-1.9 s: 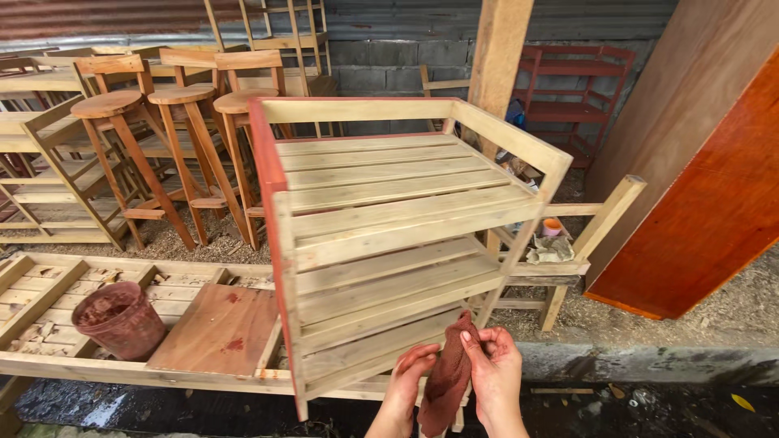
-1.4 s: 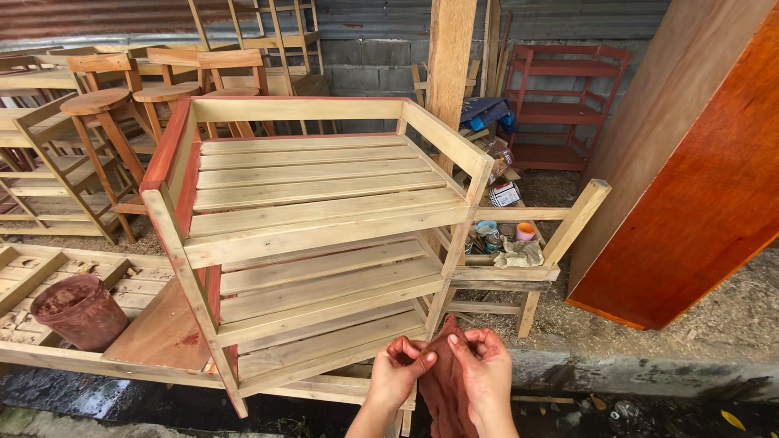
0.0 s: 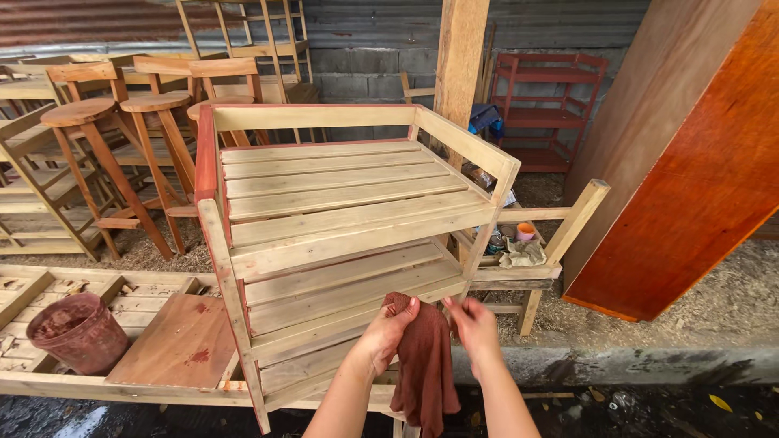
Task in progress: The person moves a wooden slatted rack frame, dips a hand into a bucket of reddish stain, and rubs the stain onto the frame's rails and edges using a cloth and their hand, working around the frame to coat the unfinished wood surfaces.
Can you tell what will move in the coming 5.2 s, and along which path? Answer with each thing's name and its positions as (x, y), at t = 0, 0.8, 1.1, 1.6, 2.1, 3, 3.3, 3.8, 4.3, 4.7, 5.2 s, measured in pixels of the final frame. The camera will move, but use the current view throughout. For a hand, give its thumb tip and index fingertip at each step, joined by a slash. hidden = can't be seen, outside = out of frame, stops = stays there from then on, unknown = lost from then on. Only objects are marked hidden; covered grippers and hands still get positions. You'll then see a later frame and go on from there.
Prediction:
reddish-brown stained cloth: (422, 363) (414, 348) (407, 356) (417, 332) (416, 348) (428, 341) (412, 341) (428, 330) (478, 328) (493, 327) (497, 310)
left hand: (416, 298)/(424, 305) (395, 329)/(387, 307) (376, 343)/(364, 315) (368, 304)/(348, 301) (363, 307)/(355, 304) (451, 332)/(416, 313) (405, 319)/(394, 305) (397, 304)/(408, 302) (459, 306)/(462, 297) (472, 293)/(490, 296) (489, 280)/(485, 282)
right hand: (444, 296)/(445, 307) (432, 345)/(453, 309) (444, 331)/(445, 314) (462, 305)/(485, 286) (455, 324)/(475, 318) (446, 289)/(435, 305) (442, 280)/(417, 291) (466, 311)/(427, 319) (519, 301)/(487, 301) (522, 296)/(507, 297) (515, 282)/(509, 275)

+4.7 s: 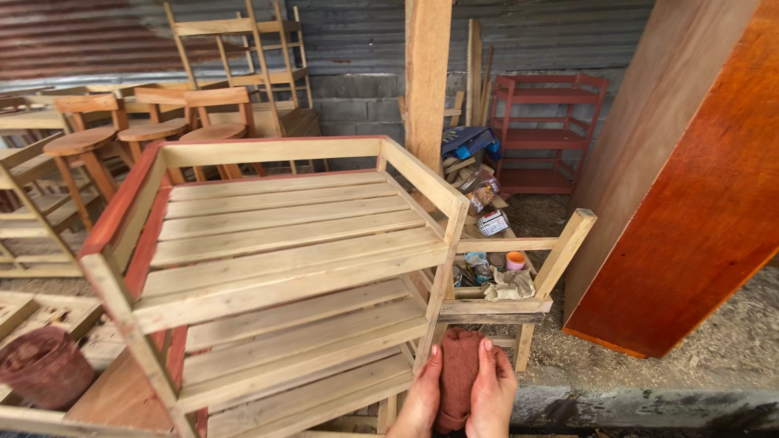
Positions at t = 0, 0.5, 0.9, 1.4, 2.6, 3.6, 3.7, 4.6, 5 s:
reddish-brown stained cloth: (458, 377) (468, 355) (488, 295) (471, 238) (460, 261) (451, 294) (461, 269) (444, 331) (480, 222)
left hand: (434, 338)/(457, 341) (459, 321)/(459, 321) (450, 301)/(450, 305) (444, 287)/(428, 278) (436, 286)/(422, 278) (417, 303)/(408, 294) (417, 304)/(410, 296) (402, 311)/(399, 306) (419, 308)/(420, 289)
right hand: (490, 342)/(476, 341) (486, 324)/(484, 314) (489, 278)/(504, 271) (456, 240)/(493, 228) (443, 259)/(474, 245) (435, 291)/(463, 275) (445, 262)/(474, 253) (427, 314)/(454, 299) (475, 203)/(503, 192)

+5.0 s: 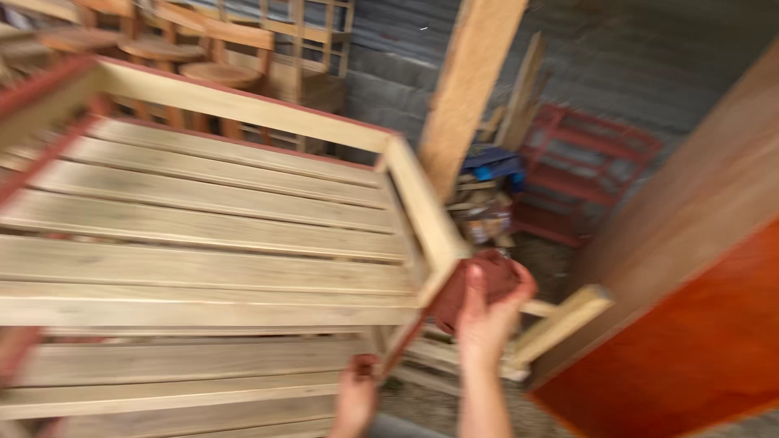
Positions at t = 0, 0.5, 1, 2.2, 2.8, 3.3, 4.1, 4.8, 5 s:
reddish-brown stained cloth: (475, 290) (421, 336) (410, 385) (456, 311) (406, 351) (397, 394) (434, 317) (301, 339) (230, 345)
left hand: (372, 360)/(381, 336) (370, 341)/(372, 331) (386, 358)/(384, 347) (383, 349)/(392, 346) (352, 375)/(359, 371) (353, 378)/(357, 373) (384, 349)/(383, 338) (249, 355)/(241, 341) (181, 356)/(171, 344)
right hand: (476, 267)/(515, 260) (407, 319)/(450, 317) (426, 355)/(404, 351) (455, 304)/(491, 283) (393, 345)/(428, 328) (388, 384)/(415, 362) (426, 305)/(459, 292) (299, 336)/(312, 308) (229, 339)/(238, 309)

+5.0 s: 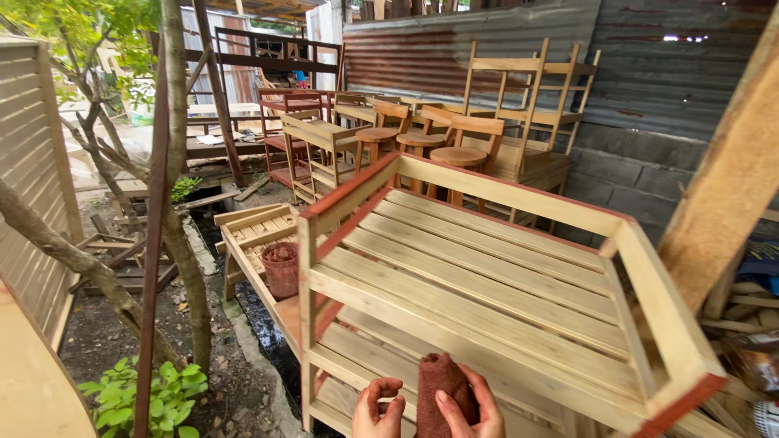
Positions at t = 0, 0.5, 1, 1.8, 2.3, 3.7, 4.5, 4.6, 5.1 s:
reddish-brown stained cloth: (441, 395) (330, 302) (326, 256) (340, 237) (322, 262) (316, 277) (326, 380) (322, 387) (306, 425)
left hand: (404, 387)/(399, 373) (311, 329)/(311, 319) (302, 330)/(306, 321) (308, 333)/(311, 326) (305, 334)/(310, 326) (302, 349)/(308, 342) (300, 383)/(303, 376) (299, 389)/(302, 382) (290, 412)/(290, 404)
right hand: (441, 390)/(452, 365) (329, 284)/(350, 256) (316, 275)/(321, 239) (335, 252)/(340, 222) (318, 277)/(320, 246) (320, 263)/(338, 251) (316, 398)/(330, 370) (313, 402)/(325, 376) (307, 412)/(327, 395)

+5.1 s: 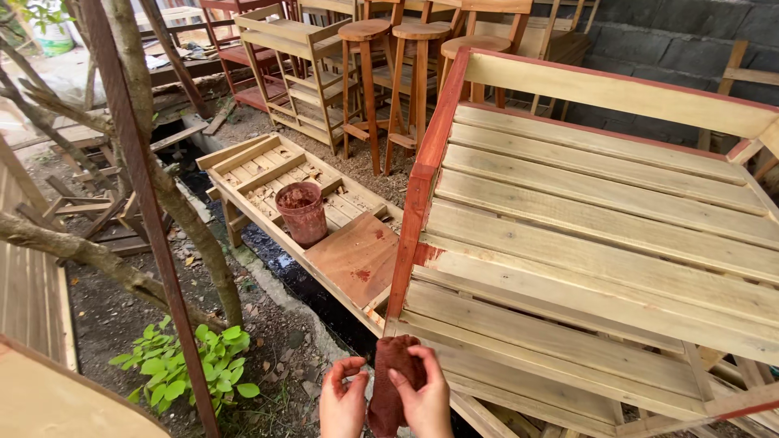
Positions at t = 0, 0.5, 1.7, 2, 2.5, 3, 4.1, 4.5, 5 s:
reddish-brown stained cloth: (392, 382) (422, 360) (418, 363) (473, 355) (447, 324) (411, 385) (395, 388) (383, 410) (377, 417)
left hand: (366, 369)/(362, 359) (415, 327)/(428, 321) (399, 319)/(402, 318) (413, 299)/(418, 298) (409, 299)/(414, 301) (386, 325)/(389, 326) (372, 353)/(376, 352) (365, 366)/(370, 362) (353, 374)/(358, 370)
right hand: (389, 369)/(405, 348) (412, 373)/(435, 329) (410, 355)/(451, 352) (466, 340)/(537, 352) (434, 335)/(488, 328) (394, 392)/(430, 394) (386, 389)/(417, 403) (377, 405)/(406, 420) (380, 409)/(404, 425)

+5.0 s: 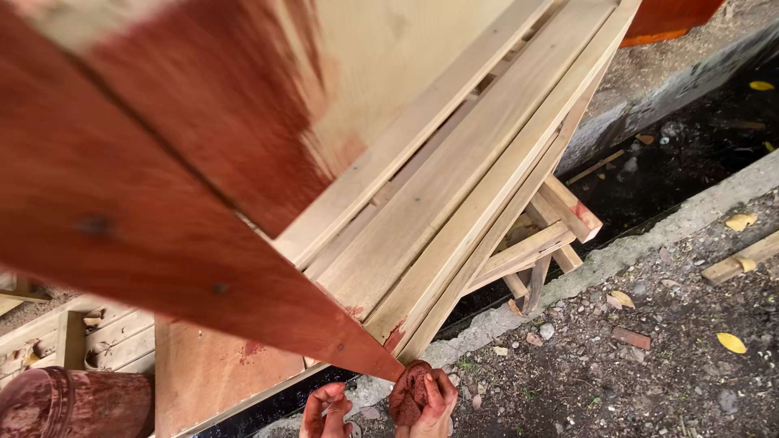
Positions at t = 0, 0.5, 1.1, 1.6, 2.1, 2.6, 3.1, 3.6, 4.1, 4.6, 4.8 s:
reddish-brown stained cloth: (410, 393) (435, 393) (412, 396) (430, 408) (432, 388) (420, 410) (429, 410) (420, 406) (409, 417) (428, 414) (453, 428)
left hand: (340, 398)/(339, 388) (351, 403)/(348, 393) (343, 403)/(341, 400) (338, 415)/(338, 414) (343, 431)/(340, 425) (342, 432)/(337, 425) outside/(325, 422) outside/(332, 432) outside/(312, 425) outside (384, 436)/outside
right hand: (400, 383)/(434, 357) (432, 395)/(453, 351) (406, 390)/(440, 368) (415, 391)/(439, 360) (403, 363)/(401, 327) (402, 388)/(407, 360) (421, 395)/(417, 374) (407, 397)/(410, 366) (395, 392)/(400, 366) (413, 401)/(414, 386) (449, 403)/(448, 398)

